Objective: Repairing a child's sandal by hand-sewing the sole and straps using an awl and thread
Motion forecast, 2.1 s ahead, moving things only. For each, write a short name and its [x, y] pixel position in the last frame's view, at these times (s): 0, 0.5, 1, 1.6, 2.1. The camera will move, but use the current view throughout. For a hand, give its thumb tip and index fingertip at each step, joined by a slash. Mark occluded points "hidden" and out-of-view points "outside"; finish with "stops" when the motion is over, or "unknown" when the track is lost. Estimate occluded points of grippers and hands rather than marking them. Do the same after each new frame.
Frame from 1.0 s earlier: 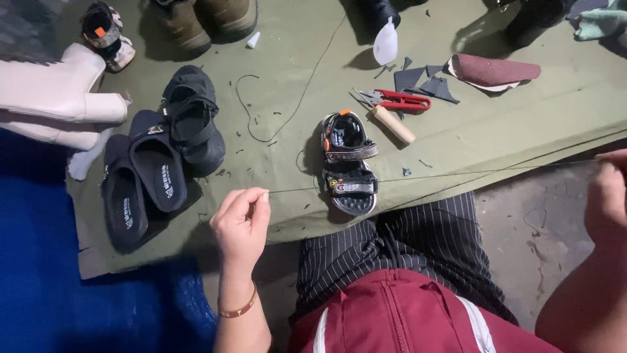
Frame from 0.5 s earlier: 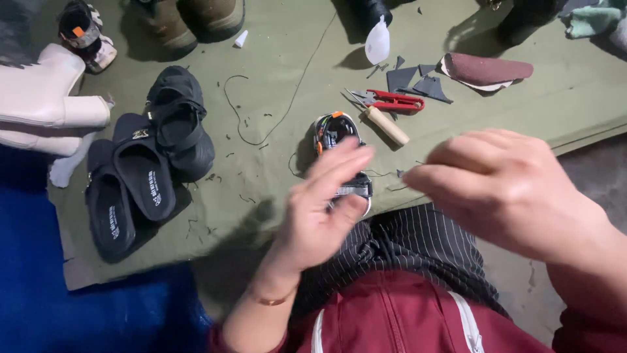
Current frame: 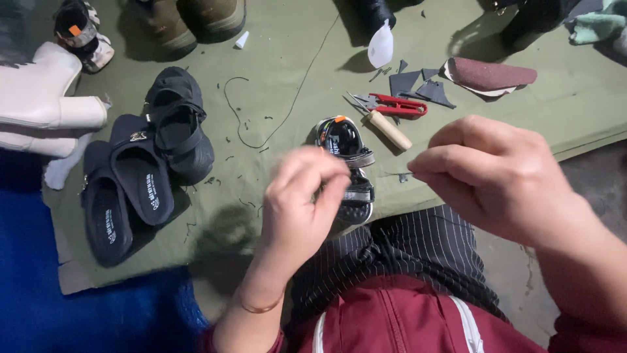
length of black sewing thread: [380, 175] [388, 180] [398, 203] [396, 218] [408, 237]
left hand: [347, 180]/[346, 181] [390, 193]/[395, 185] [402, 214]/[408, 215] [402, 229]/[405, 237] [406, 241]/[408, 240]
right hand: [416, 171]/[416, 167] [408, 199]/[399, 187] [421, 219]/[432, 210] [421, 234]/[420, 236] [417, 237]/[417, 238]

